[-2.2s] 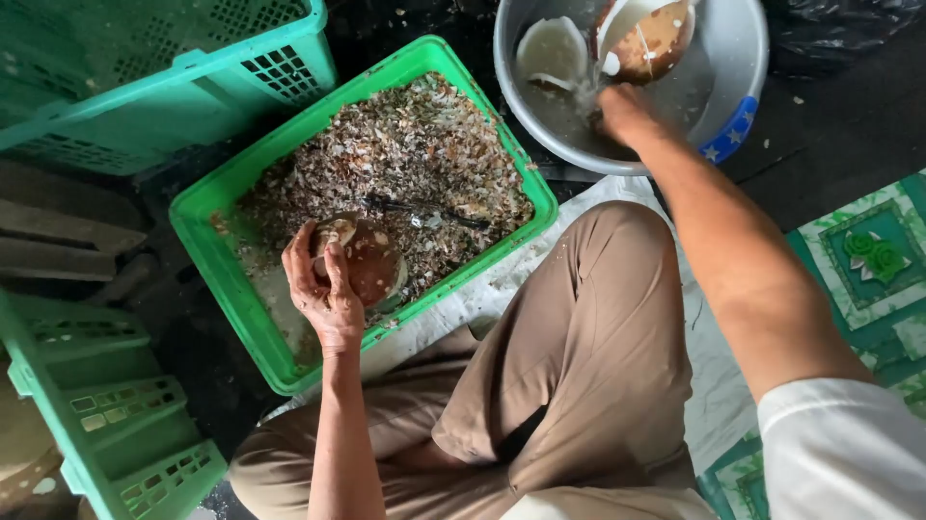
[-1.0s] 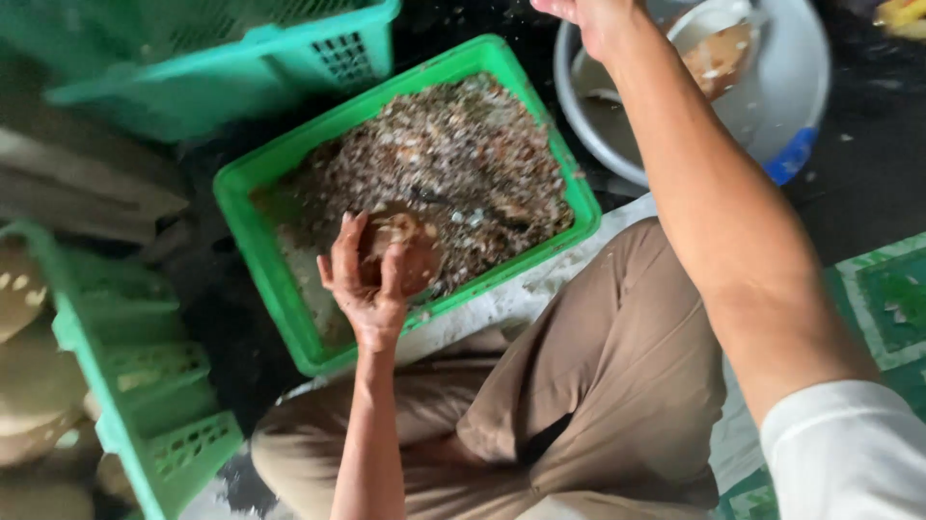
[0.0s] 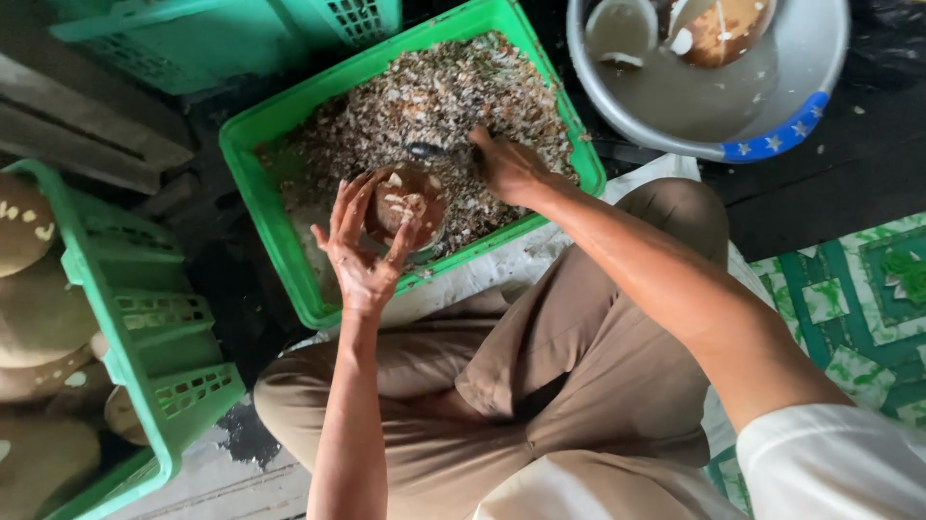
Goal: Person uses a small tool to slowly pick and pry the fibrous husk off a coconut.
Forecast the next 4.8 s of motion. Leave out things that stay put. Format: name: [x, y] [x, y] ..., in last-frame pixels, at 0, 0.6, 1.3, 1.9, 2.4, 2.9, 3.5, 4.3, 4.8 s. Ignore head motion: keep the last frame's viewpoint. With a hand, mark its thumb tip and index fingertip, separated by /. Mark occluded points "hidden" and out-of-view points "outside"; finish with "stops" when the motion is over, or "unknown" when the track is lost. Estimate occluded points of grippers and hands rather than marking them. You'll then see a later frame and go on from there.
partly peeled brown coconut: [404, 207] [401, 217] [389, 224] [398, 228] [400, 207] [400, 206] [409, 205] [400, 217] [407, 205]
small black peeling tool: [456, 153] [407, 173] [365, 201] [375, 210] [402, 173] [414, 161] [425, 162] [386, 184] [400, 163]
left hand: [420, 223]/[379, 181] [422, 217]/[381, 181] [413, 217]/[379, 190] [414, 213]/[388, 241] [430, 203]/[381, 184] [433, 204]/[382, 185] [435, 208]/[383, 172] [426, 204]/[388, 178] [437, 202]/[390, 177]
right hand: [488, 172]/[477, 129] [429, 192]/[415, 167] [386, 187]/[387, 179] [379, 210]/[371, 200] [407, 177]/[401, 172] [422, 169]/[421, 160] [436, 176]/[427, 166] [393, 190]/[392, 184] [406, 169]/[402, 166]

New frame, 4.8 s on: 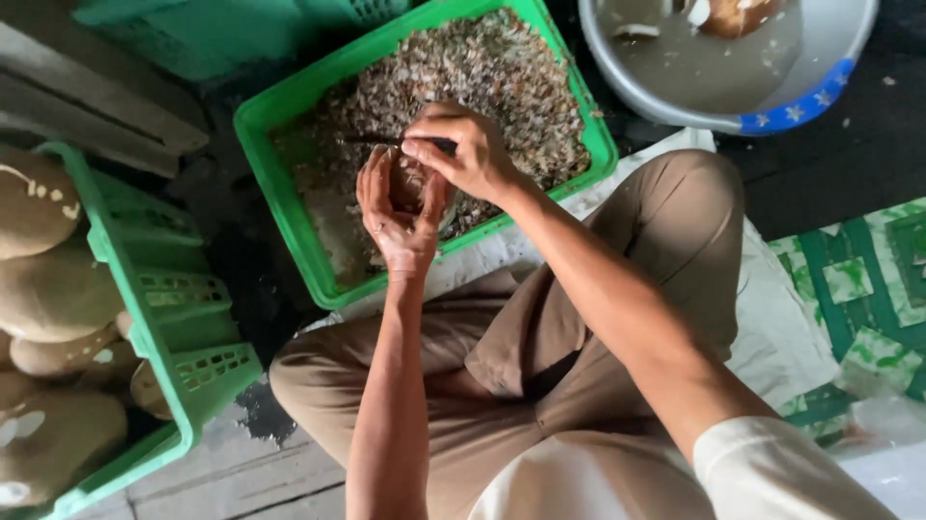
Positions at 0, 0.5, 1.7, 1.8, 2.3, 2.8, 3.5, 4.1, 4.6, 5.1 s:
small black peeling tool: [401, 142] [407, 139] [428, 131] [429, 146] [421, 135] [376, 177] [434, 132] [434, 138] [437, 138] [399, 163]
left hand: [439, 180]/[393, 157] [440, 183]/[393, 158] [447, 186]/[398, 152] [446, 189]/[398, 151] [443, 188]/[391, 150] [433, 191]/[397, 165] [439, 182]/[387, 151] [439, 186]/[374, 148] [440, 198]/[382, 137] [421, 198]/[384, 176]
right hand: [407, 147]/[403, 144] [411, 147]/[407, 141] [427, 139]/[423, 133] [417, 149]/[419, 132] [406, 139]/[408, 139] [383, 176]/[387, 177] [438, 136]/[430, 135] [435, 149]/[427, 145] [434, 150]/[427, 148] [410, 173]/[411, 165]

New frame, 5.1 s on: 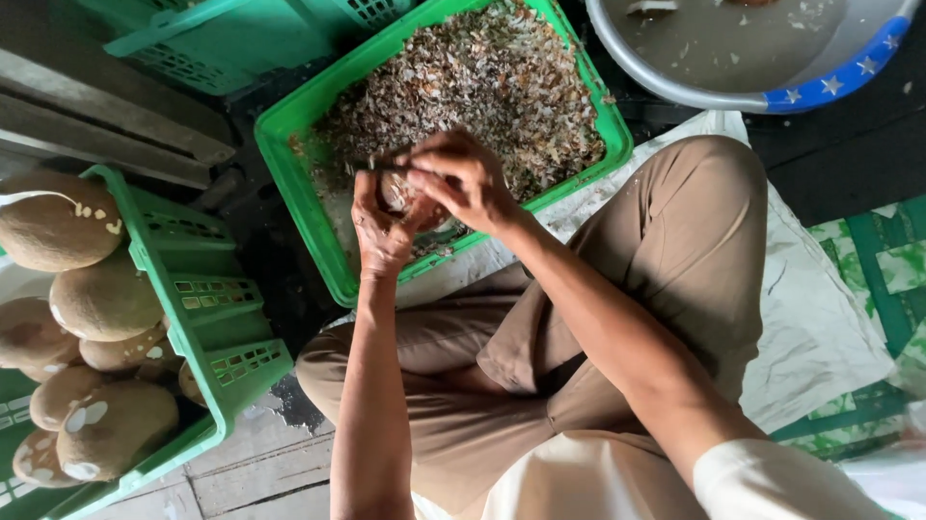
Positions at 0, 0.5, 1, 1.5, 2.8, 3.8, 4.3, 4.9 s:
small black peeling tool: [401, 168] [411, 151] [424, 154] [382, 169] [383, 201] [383, 169] [419, 128] [437, 147]
left hand: [429, 199]/[393, 177] [437, 189]/[390, 159] [437, 188]/[385, 156] [433, 191]/[397, 169] [454, 201]/[392, 147] [448, 190]/[404, 149] [443, 198]/[404, 134] [421, 185]/[387, 168]
right hand: [411, 176]/[413, 169] [416, 156]/[414, 152] [423, 161]/[421, 156] [386, 172]/[385, 168] [396, 195]/[395, 191] [398, 173]/[400, 172] [424, 143]/[419, 135] [442, 156]/[436, 149]

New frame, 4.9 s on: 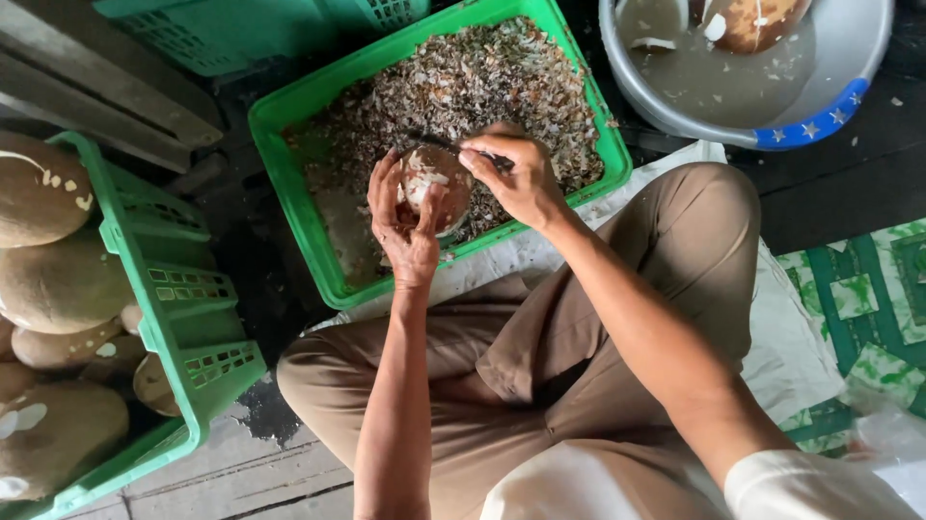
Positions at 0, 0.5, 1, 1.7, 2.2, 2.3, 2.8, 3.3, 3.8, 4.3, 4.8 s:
small black peeling tool: [462, 149] [423, 134] [396, 163] [407, 163] [412, 139] [406, 150] [397, 160] [455, 120] [453, 130] [451, 134] [434, 137]
left hand: [439, 186]/[405, 165] [429, 190]/[405, 164] [430, 189]/[411, 179] [448, 190]/[413, 169] [448, 184]/[418, 165] [443, 189]/[415, 169] [449, 183]/[420, 161] [440, 191]/[401, 158] [462, 188]/[424, 143] [470, 191]/[425, 143] [459, 184]/[416, 150]
right hand: [466, 158]/[459, 151] [404, 140]/[410, 141] [399, 164]/[397, 157] [419, 167]/[409, 167] [411, 139]/[412, 136] [403, 155]/[405, 154] [401, 163]/[399, 161] [455, 128]/[451, 123] [464, 144]/[456, 136] [458, 149]/[452, 145] [429, 142]/[430, 143]

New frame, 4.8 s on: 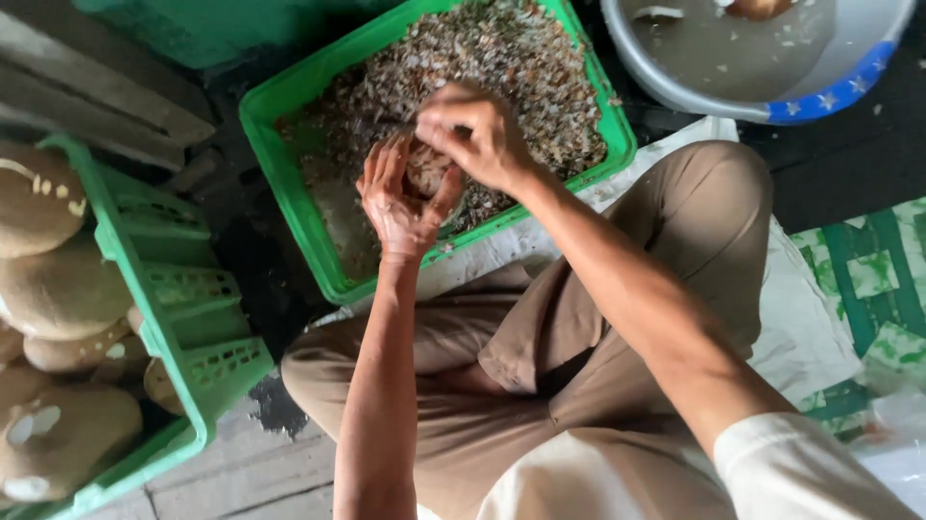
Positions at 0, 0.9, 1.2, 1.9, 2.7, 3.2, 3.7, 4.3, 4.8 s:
small black peeling tool: [424, 123] [434, 109] [401, 136] [424, 131] [448, 117] [402, 146] [413, 134] [394, 147] [433, 126]
right hand: [419, 129]/[421, 130] [440, 117]/[435, 111] [413, 142]/[411, 138] [429, 139]/[422, 130] [452, 128]/[450, 114] [419, 146]/[417, 146] [414, 141]/[414, 138] [396, 148]/[397, 144] [430, 127]/[430, 119]

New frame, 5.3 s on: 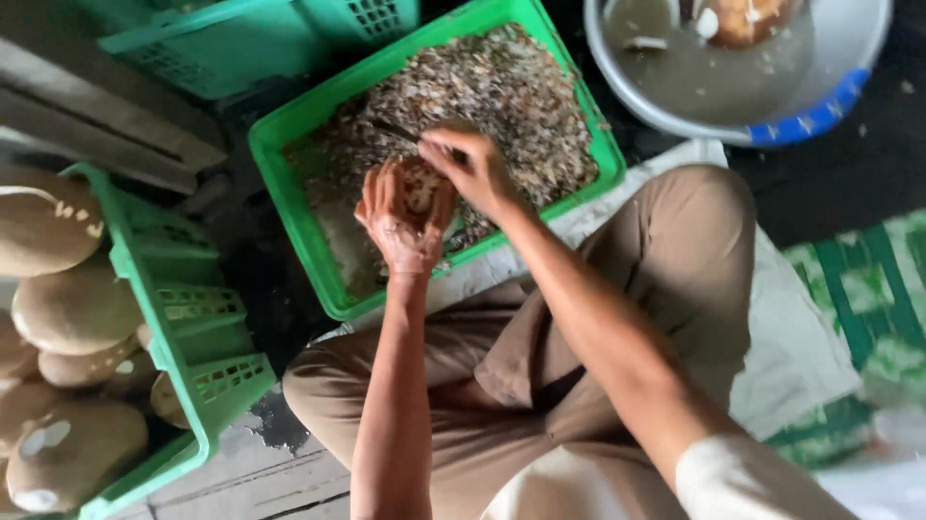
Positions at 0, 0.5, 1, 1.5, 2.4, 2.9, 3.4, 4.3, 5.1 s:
small black peeling tool: [418, 140] [423, 139] [431, 152] [429, 161] [404, 156] [419, 164] [436, 144] [380, 163] [467, 168]
left hand: [450, 191]/[406, 158] [446, 192]/[402, 166] [431, 202]/[385, 163] [431, 200]/[386, 167] [436, 194]/[395, 165] [435, 191]/[395, 159] [432, 188]/[391, 163] [431, 196]/[396, 174] [440, 207]/[385, 162]
right hand: [421, 147]/[420, 136] [421, 145]/[423, 138] [435, 164]/[427, 158] [436, 174]/[428, 169] [398, 164]/[405, 160] [419, 169]/[414, 159] [437, 148]/[433, 143] [381, 168]/[380, 163] [449, 166]/[445, 149]

